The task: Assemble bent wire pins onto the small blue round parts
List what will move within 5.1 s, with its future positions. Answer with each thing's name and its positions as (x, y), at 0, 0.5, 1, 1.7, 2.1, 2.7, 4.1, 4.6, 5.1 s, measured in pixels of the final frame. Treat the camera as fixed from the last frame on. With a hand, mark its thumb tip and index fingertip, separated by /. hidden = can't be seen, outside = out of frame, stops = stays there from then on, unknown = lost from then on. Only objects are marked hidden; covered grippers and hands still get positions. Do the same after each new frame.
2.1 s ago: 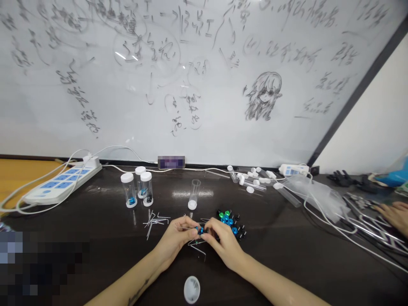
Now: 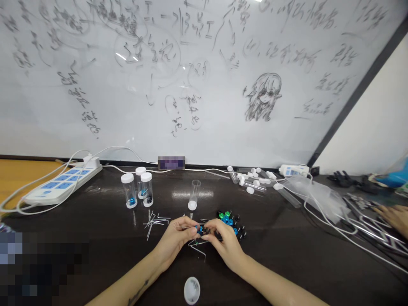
right hand: (205, 234)/(205, 229) (204, 233)/(204, 230) (204, 233)/(204, 226) (206, 233)/(204, 228) (206, 233)/(204, 229) (206, 233)/(204, 228) (207, 233)/(205, 228) (207, 229)/(209, 241) (205, 233)/(205, 231)

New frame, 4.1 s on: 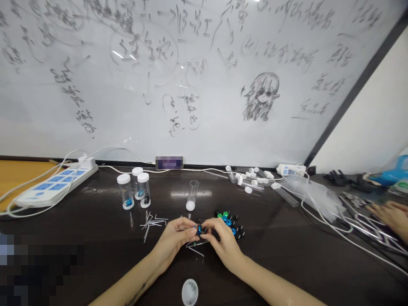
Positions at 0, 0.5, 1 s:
right hand: (205, 233)/(203, 229) (205, 230)/(207, 241) (203, 234)/(203, 232)

